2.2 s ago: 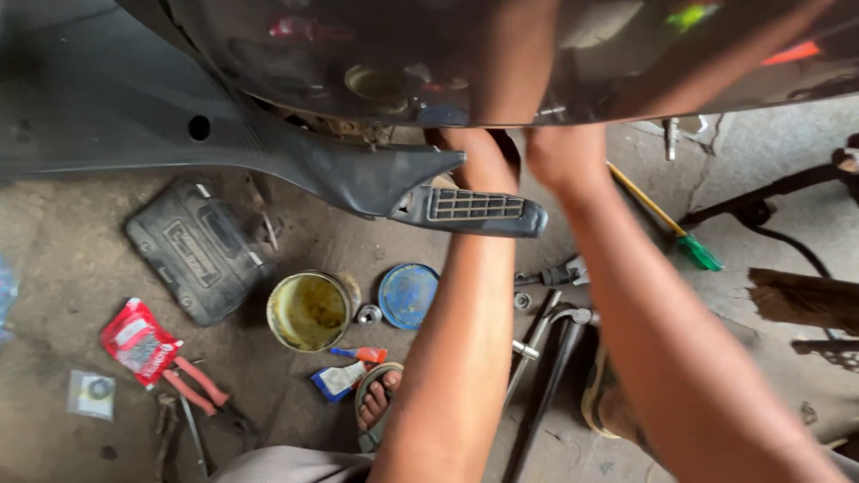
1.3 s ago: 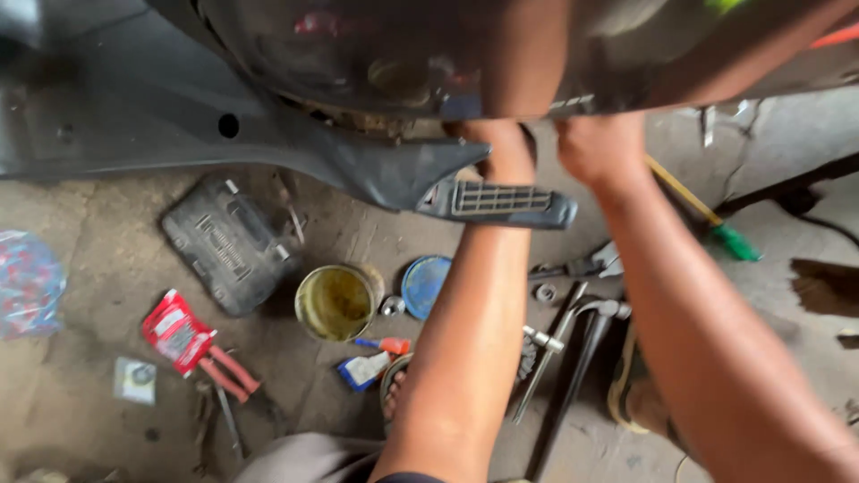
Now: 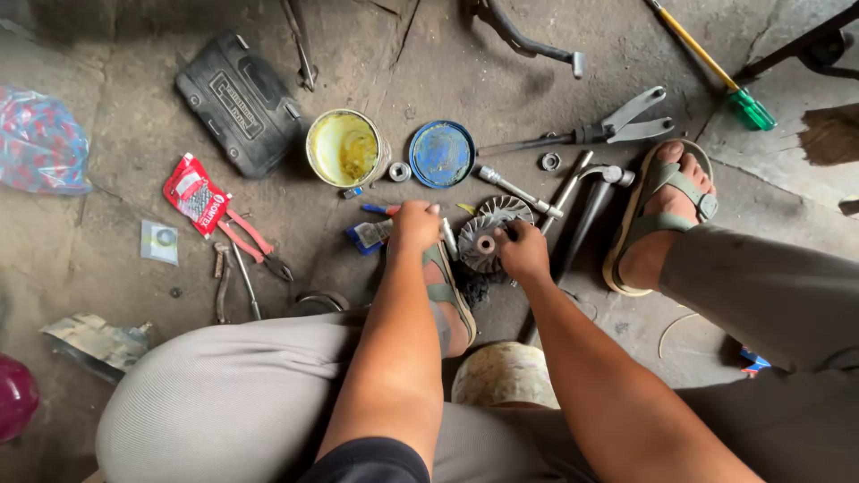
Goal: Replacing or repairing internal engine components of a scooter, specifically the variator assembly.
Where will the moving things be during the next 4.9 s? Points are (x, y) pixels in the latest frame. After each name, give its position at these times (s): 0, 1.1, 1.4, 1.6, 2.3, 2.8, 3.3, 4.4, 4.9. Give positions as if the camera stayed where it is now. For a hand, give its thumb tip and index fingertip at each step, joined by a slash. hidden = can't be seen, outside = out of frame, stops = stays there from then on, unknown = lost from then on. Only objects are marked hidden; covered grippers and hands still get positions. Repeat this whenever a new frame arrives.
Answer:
finned silver variator pulley face: (486, 244) (463, 256) stops
left hand: (440, 212)/(444, 214) (455, 114)/(439, 138) outside outside outside stops
right hand: (496, 231)/(506, 226) (460, 170)/(452, 160) (508, 37)/(505, 44) outside outside outside outside outside outside

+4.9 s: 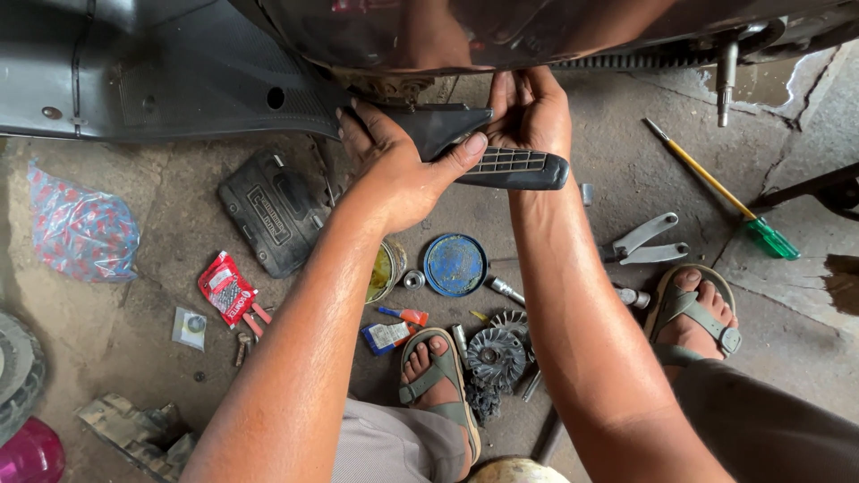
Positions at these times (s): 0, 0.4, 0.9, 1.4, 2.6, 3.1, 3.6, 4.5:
left hand: (480, 147)/(348, 101) (476, 148)/(345, 102) (468, 145)/(334, 98) (467, 154)/(356, 100) (439, 144)/(332, 96) (470, 140)/(355, 95) (466, 122)/(347, 89) (463, 131)/(314, 108)
right hand: (529, 55)/(510, 53) (528, 49)/(509, 61) (676, 172)/(655, 175) outside outside (721, 454)/(741, 448) unknown

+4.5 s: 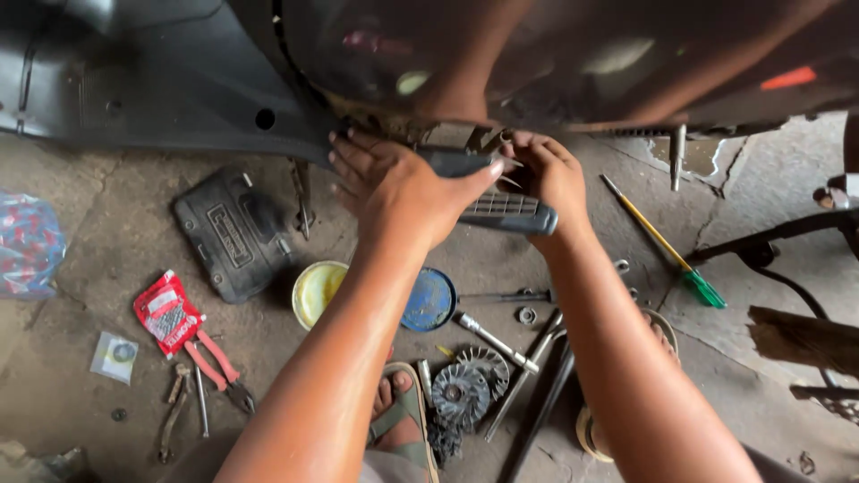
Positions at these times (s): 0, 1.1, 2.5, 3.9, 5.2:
right hand: (532, 145)/(520, 143) (511, 178)/(504, 175) (509, 140)/(510, 134) (506, 132)/(491, 134) (523, 125)/(496, 126)

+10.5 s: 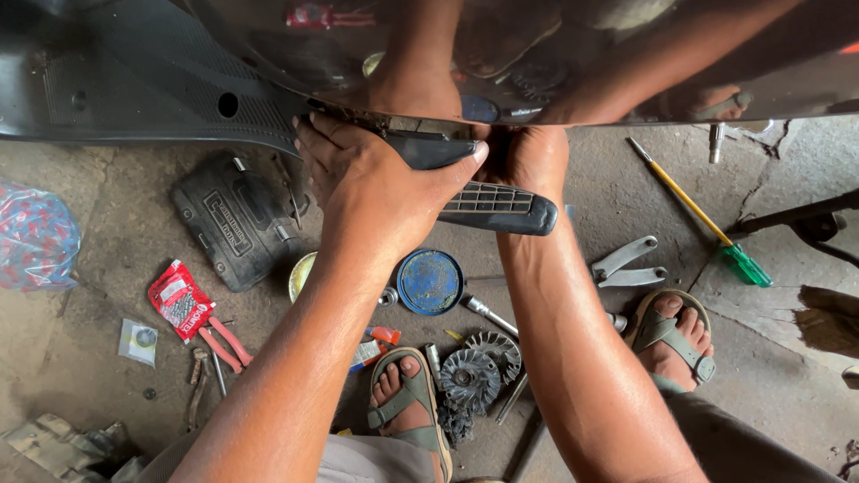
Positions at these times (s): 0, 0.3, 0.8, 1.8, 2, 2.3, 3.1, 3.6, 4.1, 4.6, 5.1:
left hand: (482, 153)/(307, 110) (482, 154)/(309, 112) (486, 156)/(314, 112) (479, 156)/(316, 109) (480, 157)/(340, 110) (485, 166)/(342, 122) (495, 166)/(302, 145) (497, 169)/(314, 134) (490, 162)/(311, 132) (492, 150)/(313, 131) (489, 143)/(312, 130)
right hand: (518, 86)/(504, 93) (528, 79)/(516, 92) (538, 77)/(508, 81) (570, 170)/(561, 163) (538, 193)/(538, 184) (467, 209)/(465, 191) (391, 167)/(316, 150) (492, 205)/(500, 191) (538, 82)/(545, 69) (538, 75)/(532, 68) (539, 69)/(526, 66)

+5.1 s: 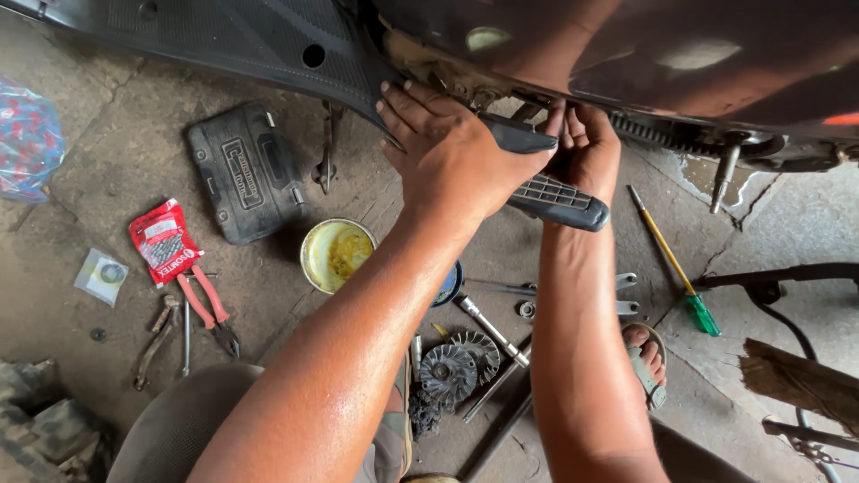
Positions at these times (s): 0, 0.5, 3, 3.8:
right hand: (585, 101)/(575, 96) (589, 99)/(577, 95) (486, 330)/(493, 333) (502, 357)/(501, 352)

